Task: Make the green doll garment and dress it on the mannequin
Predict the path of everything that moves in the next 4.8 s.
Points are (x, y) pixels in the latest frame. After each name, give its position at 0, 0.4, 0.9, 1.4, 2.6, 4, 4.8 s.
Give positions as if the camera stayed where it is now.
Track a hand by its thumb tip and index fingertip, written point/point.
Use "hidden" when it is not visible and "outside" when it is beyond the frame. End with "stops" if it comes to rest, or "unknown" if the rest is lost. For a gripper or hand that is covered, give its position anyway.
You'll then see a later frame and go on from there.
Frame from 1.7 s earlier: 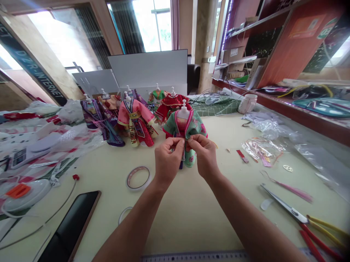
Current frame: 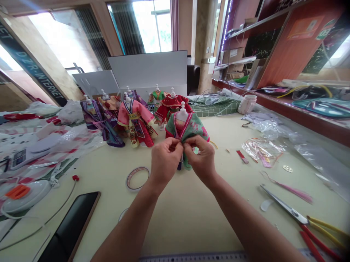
right hand: (187, 145)/(185, 148) (187, 143)/(189, 145) (189, 142)/(190, 144) (188, 143)/(190, 145) (186, 144)/(189, 147) (186, 144)/(186, 147) (198, 137)/(196, 141)

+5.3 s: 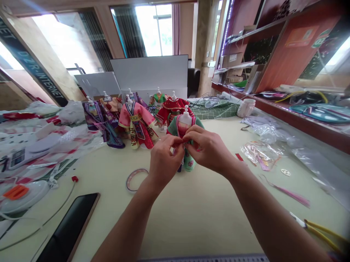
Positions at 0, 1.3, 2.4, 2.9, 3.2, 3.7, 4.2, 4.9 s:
green pink-trimmed doll robe on small mannequin: (185, 138) (185, 136) (186, 137) (186, 138) (185, 138) (184, 139) (184, 144) (187, 145)
left hand: (182, 145)/(185, 144) (183, 141)/(185, 141) (180, 140)/(182, 142) (177, 147)/(176, 136) (185, 145)/(187, 144) (180, 146)/(179, 148) (183, 158)/(181, 162) (183, 147)/(181, 153)
right hand: (189, 145)/(183, 143) (190, 139)/(183, 141) (190, 140)/(187, 142) (190, 142)/(184, 143) (190, 144)/(184, 143) (204, 131)/(199, 126) (198, 125)/(195, 127) (187, 121)/(190, 126)

